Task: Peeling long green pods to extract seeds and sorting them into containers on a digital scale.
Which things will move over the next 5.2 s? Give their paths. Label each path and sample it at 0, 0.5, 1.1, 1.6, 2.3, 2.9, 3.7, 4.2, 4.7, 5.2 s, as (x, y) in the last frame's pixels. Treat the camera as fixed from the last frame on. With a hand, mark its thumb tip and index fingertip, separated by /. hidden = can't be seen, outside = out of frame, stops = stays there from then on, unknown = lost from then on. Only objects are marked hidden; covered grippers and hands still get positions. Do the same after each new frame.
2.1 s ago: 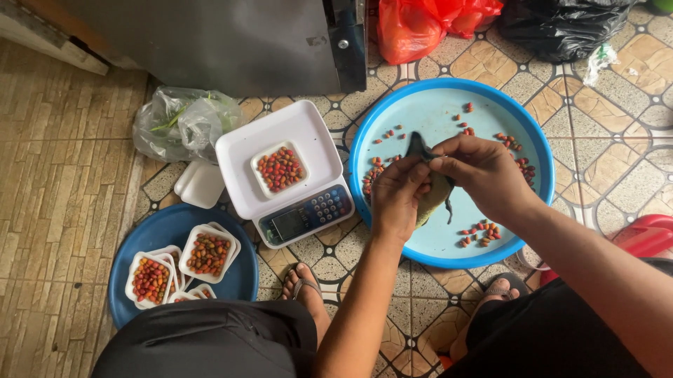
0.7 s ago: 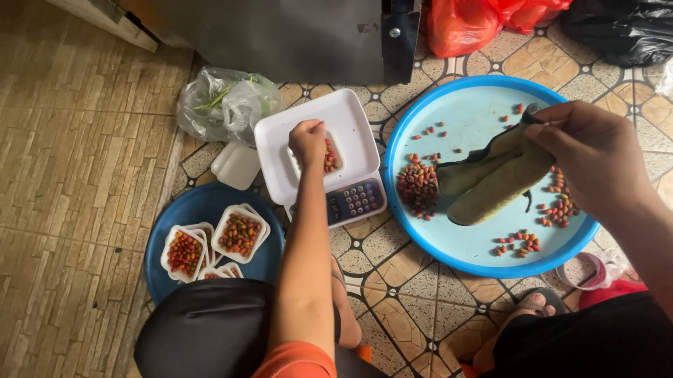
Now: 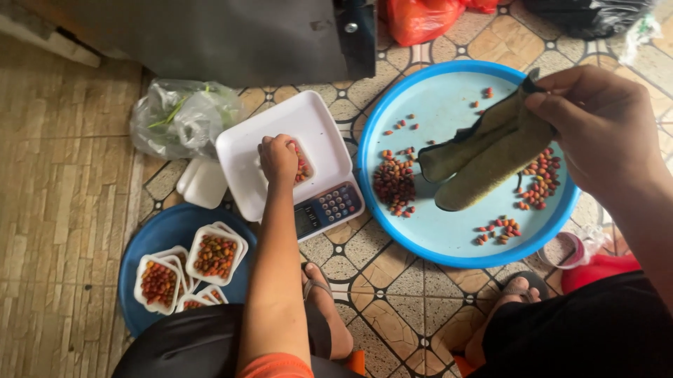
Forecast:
dark green pod-like folded cloth: (487, 147) (558, 113) (603, 118) (593, 114) (581, 117) (562, 134) (455, 192) (463, 183) (463, 197) (468, 192)
left hand: (289, 145)/(295, 142) (441, 225)/(446, 224) (477, 245)/(480, 236) (470, 247)/(472, 236) (471, 241)/(475, 235) (428, 197)/(425, 195) (435, 153)/(440, 157) (442, 153)/(448, 150) (450, 159)/(452, 153) (468, 165)/(465, 152)
right hand: (529, 98)/(539, 90) (626, 54)/(647, 41) (650, 61)/(657, 53) (635, 61)/(651, 55) (627, 59)/(643, 52) (600, 77)/(611, 73) (459, 168)/(449, 158) (474, 146)/(464, 138) (467, 157)/(465, 150) (464, 154)/(465, 147)

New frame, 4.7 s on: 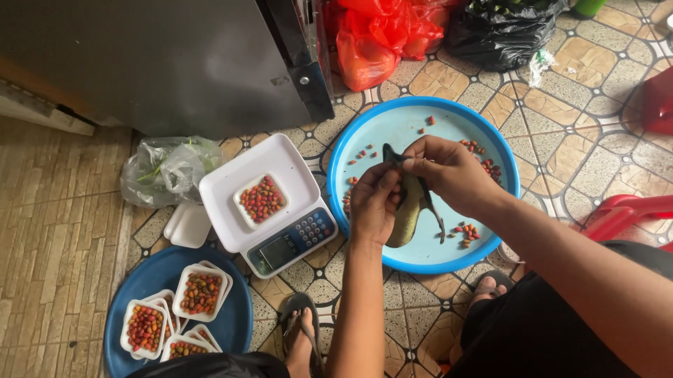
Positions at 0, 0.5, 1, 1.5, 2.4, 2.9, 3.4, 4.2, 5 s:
dark green pod-like folded cloth: (408, 200) (410, 195) (415, 189) (414, 186) (413, 185) (407, 187) (404, 193) (408, 199) (404, 202)
left hand: (394, 171)/(394, 166) (406, 172)/(403, 162) (406, 170)/(404, 159) (406, 167)/(405, 154) (406, 168)/(399, 157) (399, 166)/(395, 160) stops

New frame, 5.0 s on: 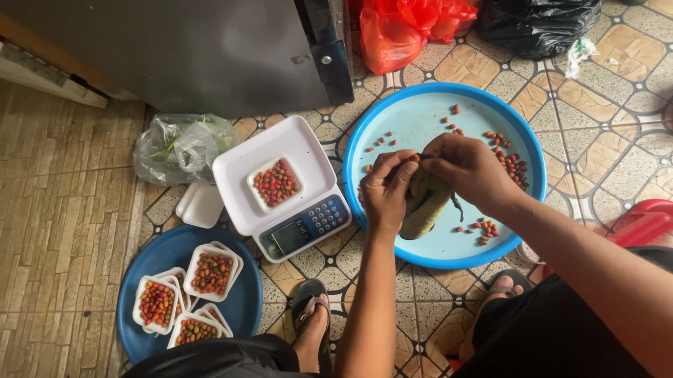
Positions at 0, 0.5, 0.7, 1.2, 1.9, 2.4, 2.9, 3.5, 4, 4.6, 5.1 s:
dark green pod-like folded cloth: (426, 200) (426, 200) (426, 199) (425, 199) (429, 195) (449, 164) (420, 174) (445, 162) (448, 169) (439, 184) (440, 180)
left hand: (414, 162)/(414, 153) (325, 171)/(325, 167) (300, 187)/(297, 183) (298, 187)/(297, 184) (297, 186)/(298, 182) (428, 168)/(425, 155) (432, 166)/(429, 170) (436, 164)/(436, 157) (431, 167)/(432, 157) (423, 159)/(429, 155) (416, 171)/(416, 151)
right hand: (423, 167)/(416, 162) (439, 165)/(441, 163) (444, 163)/(443, 162) (443, 165)/(443, 164) (447, 154)/(451, 153) (465, 121)/(474, 124) (430, 164)/(432, 155) (448, 141)/(456, 135) (445, 141)/(454, 135) (440, 148)/(433, 142) (440, 146)/(442, 137)

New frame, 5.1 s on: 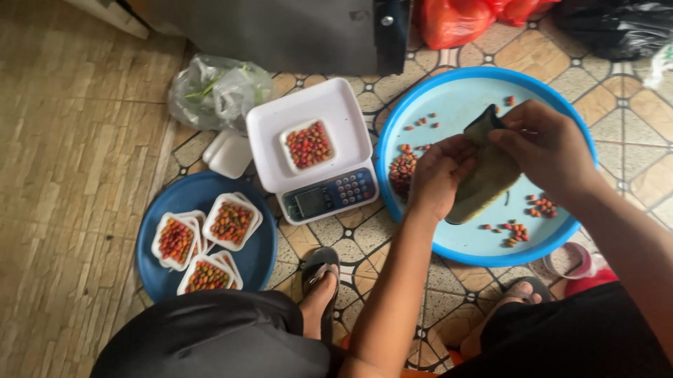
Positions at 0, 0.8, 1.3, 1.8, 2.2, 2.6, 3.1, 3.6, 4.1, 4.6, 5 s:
dark green pod-like folded cloth: (486, 170) (472, 172) (484, 171) (488, 169) (486, 159) (480, 162) (475, 166) (469, 180) (477, 178) (474, 169) (478, 170)
left hand: (460, 157)/(465, 135) (467, 143)/(467, 144) (466, 147)/(471, 136) (464, 150)/(473, 136) (452, 162)/(457, 137) (446, 145)/(459, 135) (448, 153)/(458, 137) (467, 154)/(471, 148) (460, 140)/(466, 139) (453, 139)/(455, 136) (471, 145)/(470, 132)
right hand: (497, 134)/(501, 124) (477, 145)/(477, 135) (485, 127)/(483, 124) (484, 126)/(485, 123) (496, 119)/(497, 118) (489, 125)/(488, 124) (482, 135)/(482, 130) (475, 146)/(471, 138) (473, 137)/(472, 128) (466, 138)/(468, 131) (477, 135)/(478, 130)

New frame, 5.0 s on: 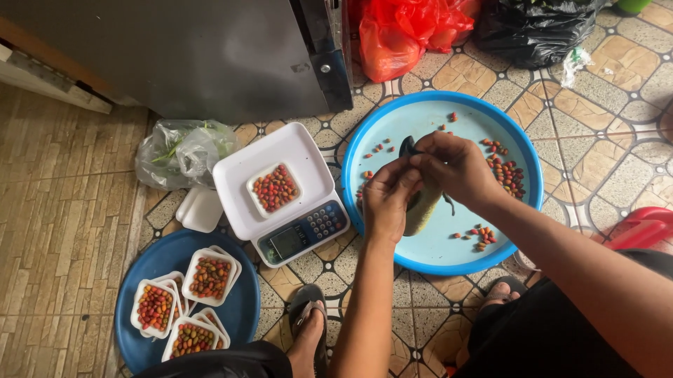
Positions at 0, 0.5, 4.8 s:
left hand: (413, 171)/(410, 159) (411, 166)/(408, 161) (280, 180)/(277, 176)

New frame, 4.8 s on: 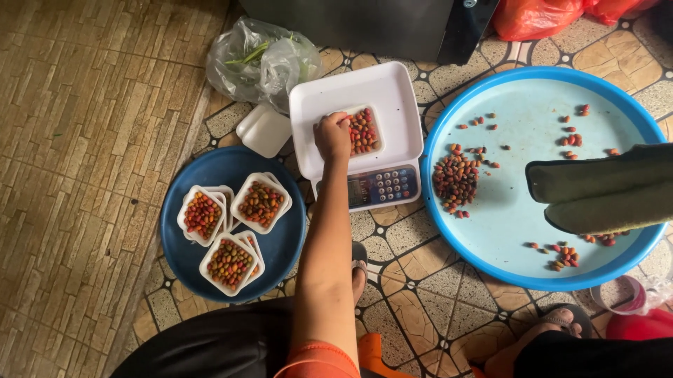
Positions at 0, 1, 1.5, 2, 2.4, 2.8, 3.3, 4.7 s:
left hand: (347, 119)/(345, 115) (342, 111)/(345, 109) (325, 95)/(327, 88) (432, 146)/(436, 148) (504, 238)/(510, 236) (524, 239)/(542, 239) (518, 246)/(523, 247) (463, 164)/(459, 167)

